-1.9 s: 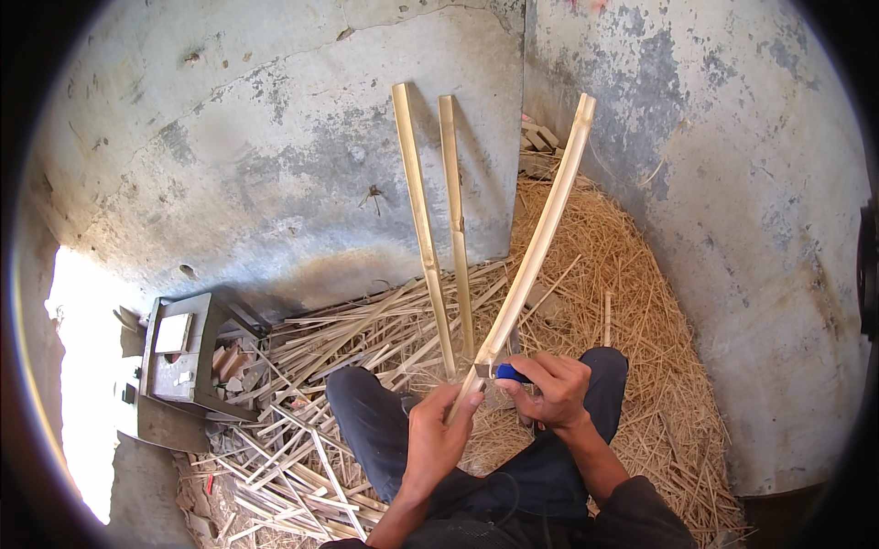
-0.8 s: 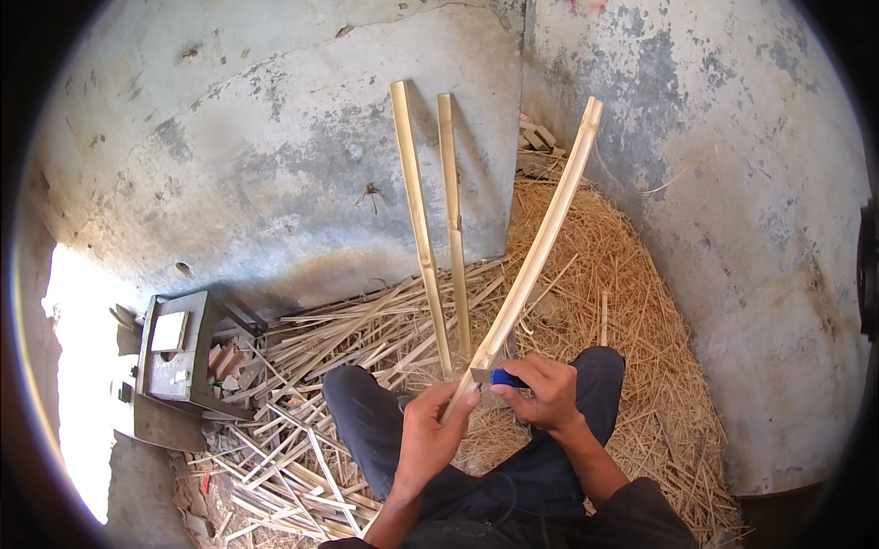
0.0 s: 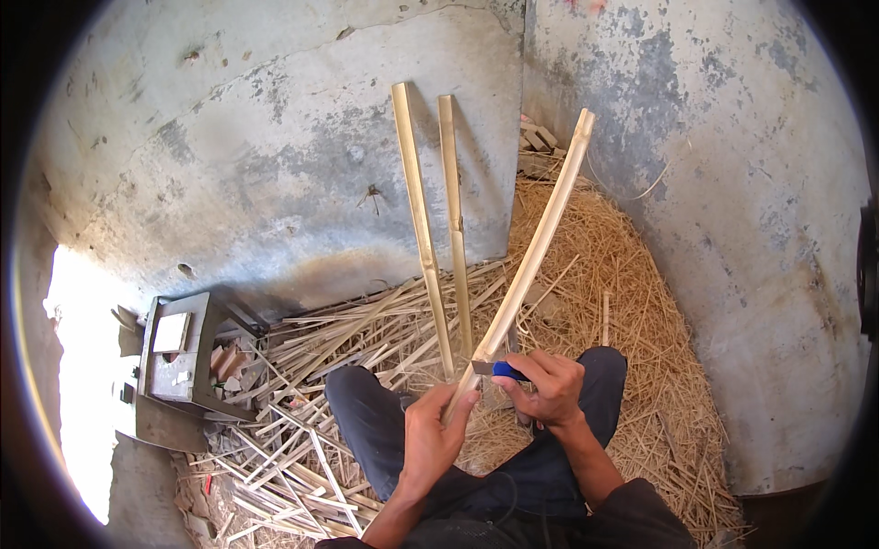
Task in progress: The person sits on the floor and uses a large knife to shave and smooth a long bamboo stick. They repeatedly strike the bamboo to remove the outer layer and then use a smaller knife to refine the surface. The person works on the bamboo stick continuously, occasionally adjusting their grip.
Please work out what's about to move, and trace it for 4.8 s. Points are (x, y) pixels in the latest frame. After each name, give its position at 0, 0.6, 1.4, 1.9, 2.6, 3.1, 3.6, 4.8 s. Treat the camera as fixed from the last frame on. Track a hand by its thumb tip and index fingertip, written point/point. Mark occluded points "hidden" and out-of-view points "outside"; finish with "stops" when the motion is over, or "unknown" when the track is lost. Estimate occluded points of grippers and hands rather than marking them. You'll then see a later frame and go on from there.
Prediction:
long split bamboo strip: (525, 277) (515, 281) (513, 297) (520, 295) (477, 278) (525, 263) (525, 259) (520, 265)
small blue-handled knife: (501, 369) (496, 365) (548, 326) (552, 330) (574, 314) (503, 372) (499, 372) (495, 377)
left hand: (475, 395)/(467, 392) (467, 394)/(460, 393) (460, 407)/(461, 408) (468, 405)/(465, 407) (436, 386)/(440, 396) (466, 389)/(465, 397) (470, 388)/(474, 396) (483, 393)/(479, 388)
right hand: (492, 379)/(510, 362) (488, 376)/(503, 361) (535, 329)/(538, 316) (516, 331)/(518, 327) (555, 320)/(574, 290) (494, 385)/(504, 362) stops

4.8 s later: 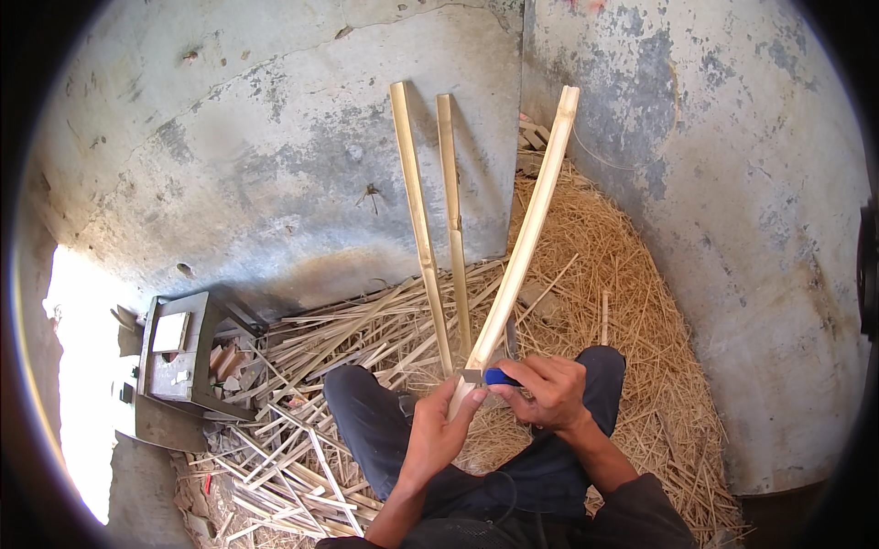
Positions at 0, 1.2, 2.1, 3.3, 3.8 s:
long split bamboo strip: (518, 264) (508, 268) (514, 285) (502, 293) (489, 287)
small blue-handled knife: (493, 376) (493, 372) (503, 367) (518, 351) (553, 341)
left hand: (480, 392)/(477, 387) (475, 394)/(466, 395) (474, 407)/(464, 407) (467, 393)/(472, 401) (459, 387)/(461, 391)
right hand: (492, 387)/(502, 365) (488, 383)/(490, 360) (499, 375)/(506, 353) (515, 360)/(522, 342) (545, 362)/(562, 337)

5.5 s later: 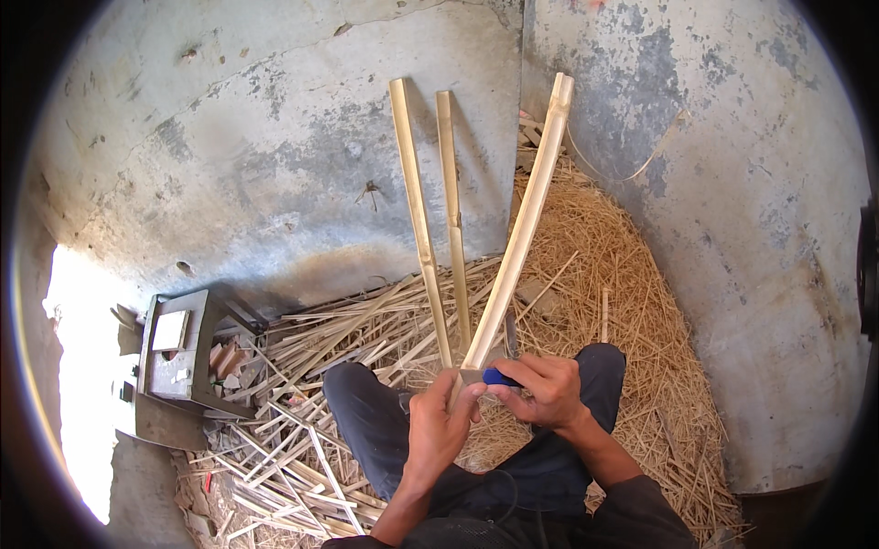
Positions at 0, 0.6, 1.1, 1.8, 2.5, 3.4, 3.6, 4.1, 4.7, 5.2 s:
long split bamboo strip: (514, 261) (512, 272) (507, 282) (502, 298) (496, 318) (516, 304) (524, 291) (515, 294) (510, 311) (521, 373)
small blue-handled knife: (492, 376) (498, 368) (500, 360) (517, 330) (584, 298) (523, 352) (515, 363) (510, 361) (535, 323) (616, 235)
left hand: (479, 383)/(474, 388) (474, 390)/(467, 390) (468, 397)/(457, 404) (460, 416)/(449, 424) (452, 428)/(450, 441) (475, 395)/(480, 395) (476, 391)/(482, 392) (488, 383)/(490, 381) (480, 396)/(478, 401) (472, 449)/(471, 455)
right hand: (488, 390)/(496, 365) (496, 379)/(504, 357) (500, 364)/(512, 347) (513, 337)/(525, 321) (565, 297)/(572, 278) (515, 363)/(522, 341) (507, 376)/(518, 355) (504, 374)/(515, 351) (526, 334)/(537, 317) (607, 235)/(609, 233)

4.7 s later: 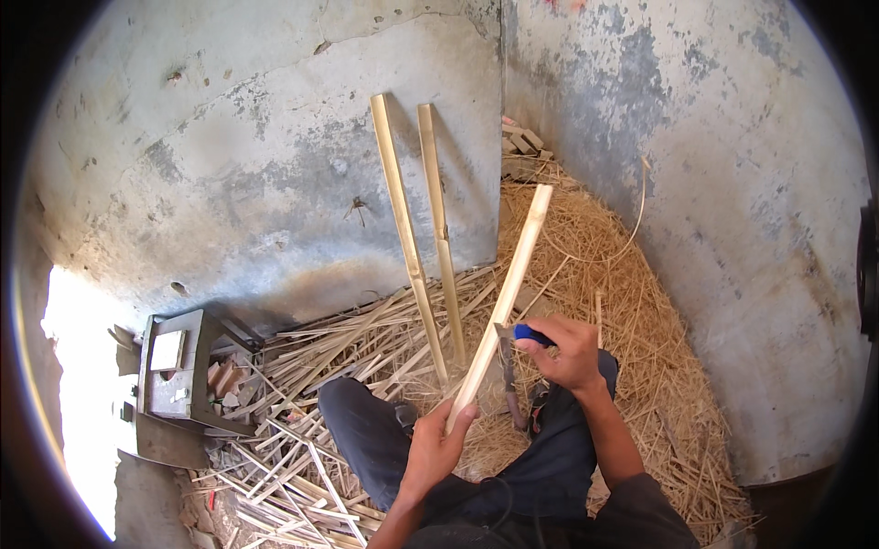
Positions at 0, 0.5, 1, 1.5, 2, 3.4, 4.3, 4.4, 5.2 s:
long split bamboo strip: (499, 321) (513, 382) (480, 337) (507, 342) (504, 311) (487, 330) (464, 369) (464, 360) (503, 355)
small blue-handled knife: (523, 332) (602, 239) (564, 288) (557, 313) (498, 378) (509, 341) (589, 284) (581, 297) (545, 326)
left hand: (472, 407)/(470, 412) (468, 459)/(468, 465) (450, 426)/(450, 434) (465, 419)/(469, 428) (471, 392)/(469, 389) (460, 411)/(452, 420) (434, 443)/(437, 454) (436, 434)/(443, 448) (471, 422)/(475, 420)
right hand: (515, 344)/(525, 326) (593, 241)/(596, 238) (555, 295)/(543, 290) (527, 323)/(524, 313) (490, 391)/(500, 368) (500, 354)/(511, 337) (581, 281)/(583, 279) (565, 295)/(565, 288) (522, 338)/(514, 322)

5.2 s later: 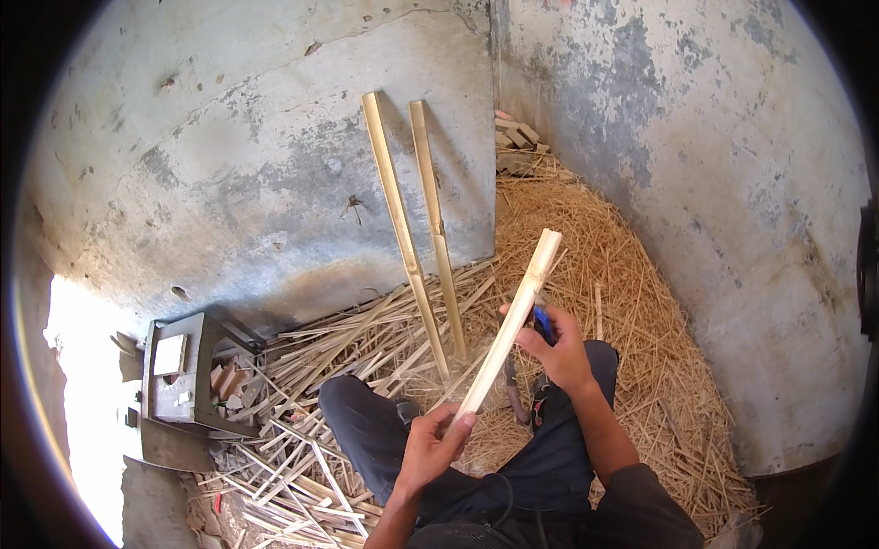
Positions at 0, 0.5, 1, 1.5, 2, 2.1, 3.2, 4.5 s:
long split bamboo strip: (500, 349) (497, 319) (494, 315) (494, 345) (484, 360) (499, 397) (483, 325) (474, 359)
small blue-handled knife: (541, 318) (502, 371) (493, 367) (533, 309) (541, 280) (631, 242) (482, 374) (516, 305)
left hand: (471, 417)/(475, 415) (473, 396)/(475, 387) (474, 391)/(470, 379) (462, 413)/(467, 407) (458, 437)/(471, 436) (453, 461)/(469, 462) (459, 398)/(466, 389) (450, 422)/(460, 421)
right hand: (517, 331)/(510, 315) (493, 385)/(505, 361) (489, 380)/(498, 358) (518, 324)/(531, 308) (548, 272)/(557, 266) (622, 225)/(620, 230) (478, 387)/(486, 365) (508, 312)/(520, 297)

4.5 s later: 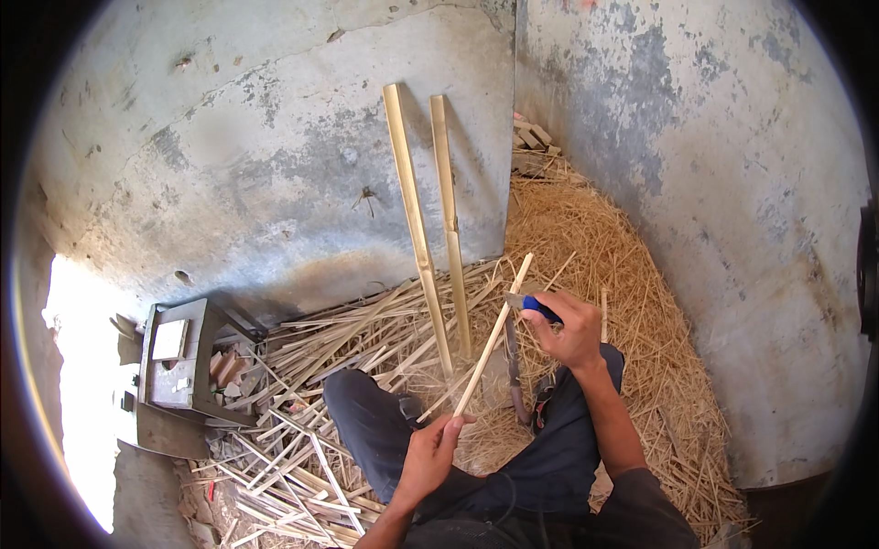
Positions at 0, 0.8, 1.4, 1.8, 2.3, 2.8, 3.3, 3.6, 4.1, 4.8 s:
long split bamboo strip: (485, 357) (496, 347) (504, 319) (506, 323) (509, 376) (488, 360) (518, 365) (516, 369) (516, 362) (522, 362)
small blue-handled knife: (532, 305) (525, 333) (498, 379) (514, 360) (591, 260) (599, 287) (572, 313) (570, 316) (555, 351) (585, 347)
left hand: (458, 420)/(468, 418) (475, 410)/(468, 403) (489, 397)/(474, 380) (483, 401)/(478, 389) (483, 444)/(480, 437) (459, 423)/(470, 419) (475, 422)/(492, 424) (486, 421)/(490, 402) (493, 410)/(491, 392) (479, 403)/(506, 414)
right hand: (523, 312)/(535, 297) (517, 344)/(526, 326) (492, 389)/(501, 368) (503, 375)/(514, 354) (591, 261)/(592, 256) (591, 289)/(583, 279) (547, 324)/(541, 308) (548, 328)/(537, 315) (538, 361)/(553, 325) (554, 345)/(577, 294)

